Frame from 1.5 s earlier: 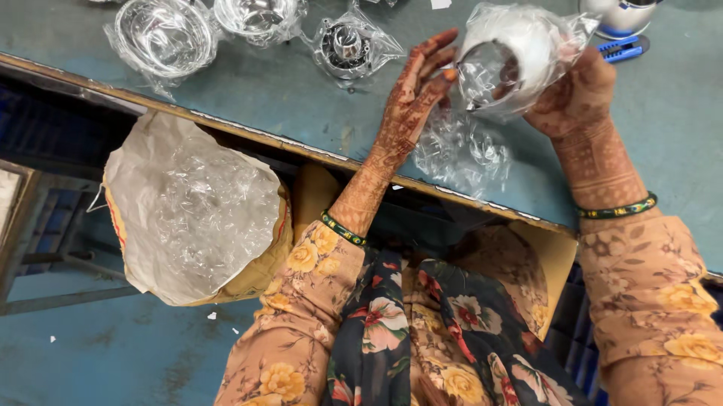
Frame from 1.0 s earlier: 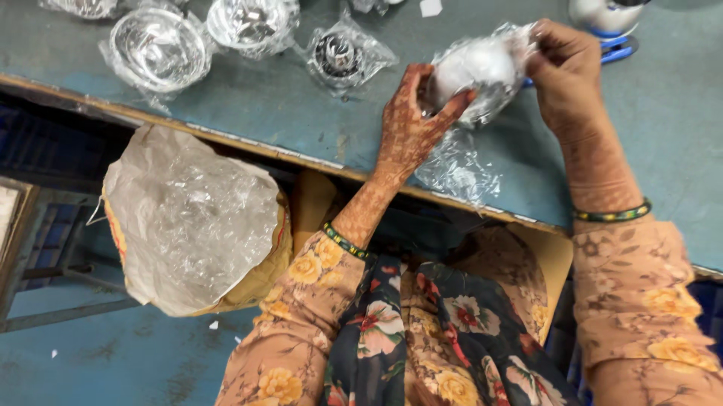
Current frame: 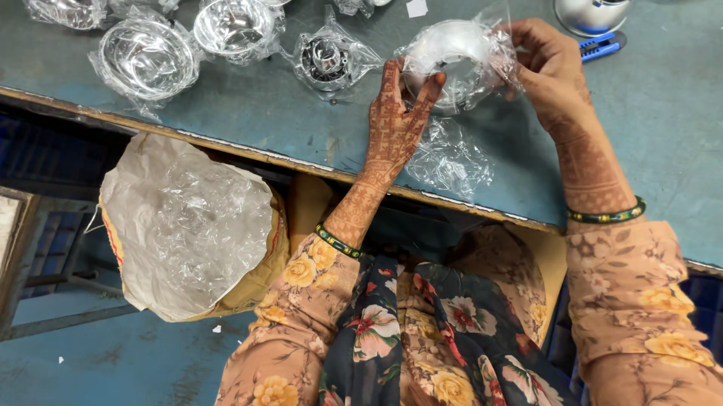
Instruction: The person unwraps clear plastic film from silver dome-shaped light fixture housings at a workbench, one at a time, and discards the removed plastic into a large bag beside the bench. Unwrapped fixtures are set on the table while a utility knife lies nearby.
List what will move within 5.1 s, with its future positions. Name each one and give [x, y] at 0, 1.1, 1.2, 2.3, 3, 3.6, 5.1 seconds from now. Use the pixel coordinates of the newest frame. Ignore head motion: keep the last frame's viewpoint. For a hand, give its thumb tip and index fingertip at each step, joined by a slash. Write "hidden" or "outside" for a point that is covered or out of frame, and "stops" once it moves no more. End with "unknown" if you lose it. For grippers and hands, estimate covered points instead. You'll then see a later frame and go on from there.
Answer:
silver dome housing: [450, 63] [468, 92] [478, 76] outside stops
silver dome housing: hidden hidden hidden outside outside [452, 51] [469, 60]
blue utility knife: [599, 46] [599, 46] [599, 46] [599, 46] [599, 46] [540, 64] [570, 11]
crumpled clear plastic film bunch: [450, 158] [449, 159] [449, 149] [456, 185] [450, 155] [440, 158] [448, 163]
clear plastic wrapper: [469, 59] [491, 57] [474, 58] [497, 137] [458, 110] hidden hidden
clear plastic wrapper: hidden hidden hidden outside outside [451, 44] [470, 54]
left hand: [443, 79]/[415, 60] [427, 77]/[424, 68] [415, 76]/[413, 69] [470, 135]/[455, 124] [428, 115]/[430, 87] [438, 93]/[424, 54] [448, 96]/[437, 92]
right hand: [495, 60]/[495, 35] [498, 67]/[494, 68] [507, 54]/[505, 69] outside outside [550, 69]/[532, 43] [576, 17]/[581, 3]

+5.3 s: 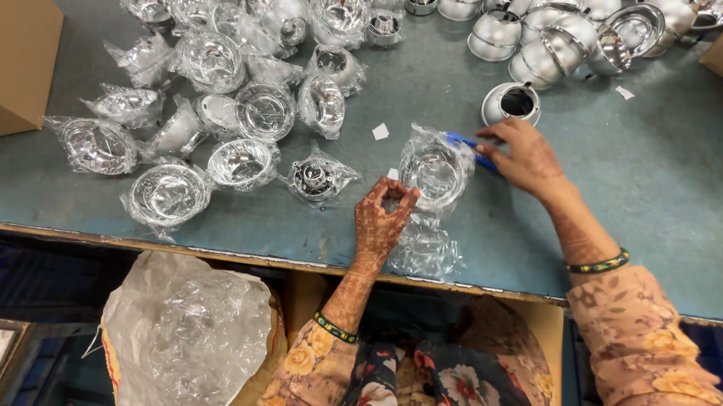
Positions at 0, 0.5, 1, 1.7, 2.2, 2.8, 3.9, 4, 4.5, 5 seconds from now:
silver dome housing: [433, 174] [443, 195] [439, 212] [462, 225] [450, 208] [437, 203] [429, 173] [426, 174] [441, 179] [421, 183]
crumpled clear plastic film bunch: [426, 248] [420, 270] [409, 300] [406, 291] [410, 280] [397, 266] [413, 250] [418, 253] [428, 255] [430, 245]
clear plastic wrapper: [434, 169] [444, 192] [437, 211] [455, 222] [446, 206] [429, 204] [425, 170] [423, 172] [439, 175] [420, 183]
left hand: [417, 193]/[404, 194] [425, 211]/[414, 203] [441, 262]/[435, 209] [427, 235]/[420, 218] [424, 223]/[413, 203] [396, 200]/[390, 188] [398, 185]/[394, 161] [398, 184]/[395, 163] [425, 200]/[410, 159] [409, 190]/[401, 166]
right hand: [481, 145]/[481, 130] [470, 186]/[424, 154] [435, 205]/[415, 185] [483, 202]/[438, 200] [463, 183]/[454, 169] [449, 188]/[441, 172] [453, 175]/[457, 134] [451, 173]/[457, 140] [463, 152]/[480, 155] [444, 186]/[453, 181]

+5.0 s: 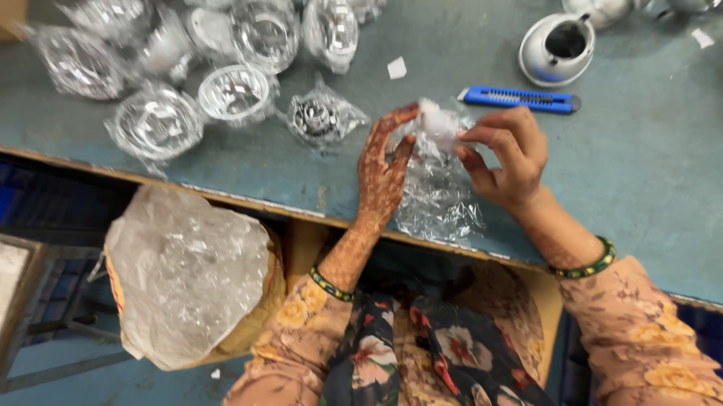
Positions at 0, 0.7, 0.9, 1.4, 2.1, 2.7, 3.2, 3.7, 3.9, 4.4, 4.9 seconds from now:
silver dome housing: [437, 133] [481, 145] [469, 148] [489, 135] [578, 30] [578, 24] [588, 25] [545, 53] stops
crumpled clear plastic film bunch: [438, 203] [426, 231] [412, 241] [422, 236] [418, 212] [271, 243] [242, 279] hidden hidden hidden hidden
clear plastic wrapper: [436, 133] [465, 168] [461, 162] [485, 155] [445, 96] [255, 148] hidden hidden hidden hidden hidden
large yellow and white sack: [192, 276] [192, 276] [192, 276] [192, 276] [192, 276] [192, 276] [192, 276] [192, 276] [80, 289] [153, 276] [157, 267]
left hand: [422, 140]/[416, 112] [421, 162]/[427, 153] [402, 161]/[409, 151] [428, 170]/[434, 151] [398, 142]/[406, 142] [208, 233]/[217, 193] [267, 257]/[261, 244] [283, 233]/[278, 237] [290, 244]/[291, 238] [294, 320]/[304, 297] [300, 328]/[309, 304]
right hand: [462, 139]/[473, 133] [469, 130]/[470, 115] [467, 138]/[466, 129] [475, 130]/[476, 120] [569, 86]/[573, 77] [571, 87]/[577, 69] [576, 81]/[586, 56] [457, 262]/[455, 251] [334, 326]/[312, 300] [327, 310]/[307, 289] [308, 314]/[298, 307]

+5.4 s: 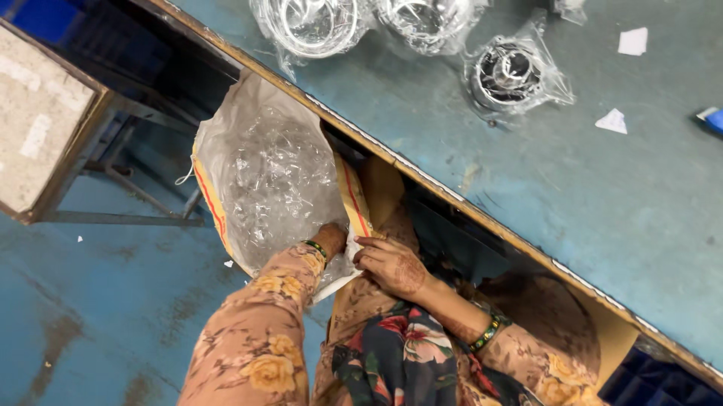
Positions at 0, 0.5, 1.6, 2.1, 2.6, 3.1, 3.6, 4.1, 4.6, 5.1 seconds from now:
large yellow and white sack: [277, 186] [280, 181] [279, 186] [277, 194] [271, 207] [274, 191] [273, 213] stops
left hand: [346, 249]/[345, 241] [396, 210]/[393, 201] [326, 170]/[299, 128] [344, 202]/[340, 170] [344, 229]/[346, 202] [342, 218]/[343, 190] [329, 196]/[324, 165] [299, 137]/[291, 136] [435, 35]/[444, 25] [321, 18]/outside
right hand: [365, 273]/[361, 266] [371, 283]/[364, 276] [365, 270]/[362, 262] [344, 217]/[363, 211] [357, 232]/[385, 243] [360, 234]/[393, 246] [391, 224]/[400, 235] [488, 252]/[481, 262] [540, 249]/[533, 242] [673, 227]/[638, 231]

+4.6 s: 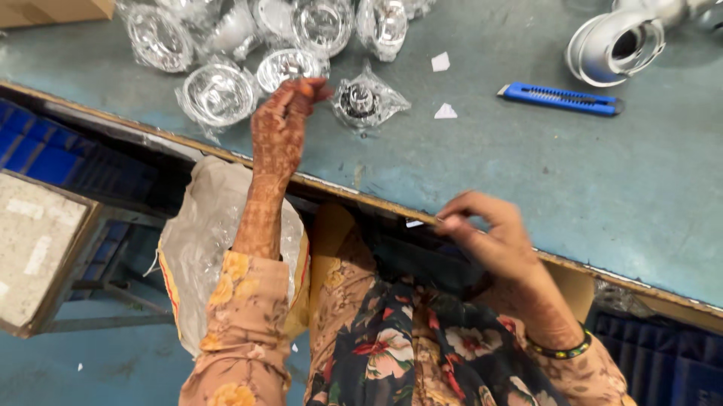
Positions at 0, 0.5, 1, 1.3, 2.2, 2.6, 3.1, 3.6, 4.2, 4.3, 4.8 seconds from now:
silver dome housing: [217, 95] [217, 95] [182, 92] [410, 99] [448, 104] [444, 97] [439, 98] [454, 91] [442, 100] [464, 112] [466, 120]
blue utility knife: [560, 99] [560, 99] [560, 99] [560, 99] [543, 102] [509, 139] [510, 102] [478, 125] [536, 95] [524, 93] [489, 77]
clear plastic wrapper: [216, 98] [216, 98] [181, 93] [412, 105] [448, 104] [444, 97] [441, 100] [456, 92] [445, 103] [466, 117] [464, 122]
left hand: [310, 91]/[320, 85] [246, 106]/[161, 55] [180, 79]/[132, 73] [405, 98]/[402, 69] [440, 101]/[411, 70] [440, 99]/[412, 69] [438, 96]/[404, 70] [457, 105]/[447, 78] [427, 93]/[394, 67] [437, 96]/[423, 74] [459, 100]/[450, 76]
right hand: [453, 223]/[449, 221] [550, 177]/[530, 190] [535, 185]/[522, 192] [524, 164]/[530, 150] [540, 114]/[553, 95] [502, 133]/[522, 107] [514, 114]/[520, 102] [475, 130]/[478, 124] [519, 97]/[535, 106] [518, 97]/[536, 94] [470, 127]/[487, 88]

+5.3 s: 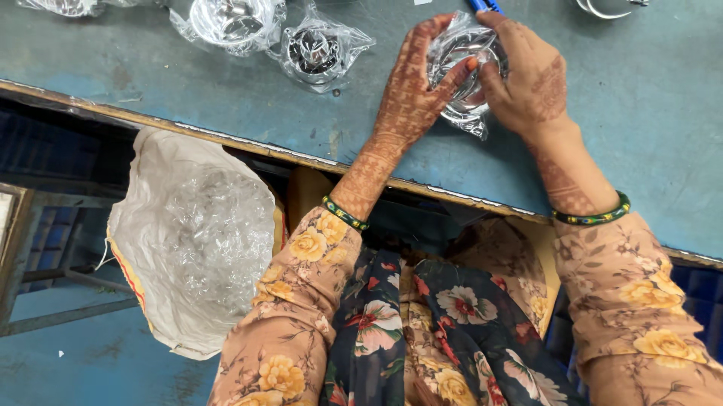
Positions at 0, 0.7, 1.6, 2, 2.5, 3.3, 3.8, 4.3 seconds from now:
silver dome housing: [465, 70] [475, 78] [458, 53] [468, 44] [474, 43] [676, 42] outside outside
clear plastic wrapper: [465, 76] [485, 77] [464, 90] [463, 48] [459, 49] [468, 53] [483, 57] [473, 93]
left hand: [476, 65]/[451, 13] [456, 66]/[443, 37] [440, 32]/[437, 22] [436, 42]/[422, 11] [407, 38]/[414, 9] [415, 40]/[421, 15] [456, 42]/[453, 2] [454, 65]/[454, 46]
right hand: [488, 63]/[487, 19] [540, 19]/[521, 29] [476, 43]/[495, 20] [541, 20]/[500, 29] [515, 23]/[497, 28] [631, 82]/[653, 57] outside [346, 3]/outside

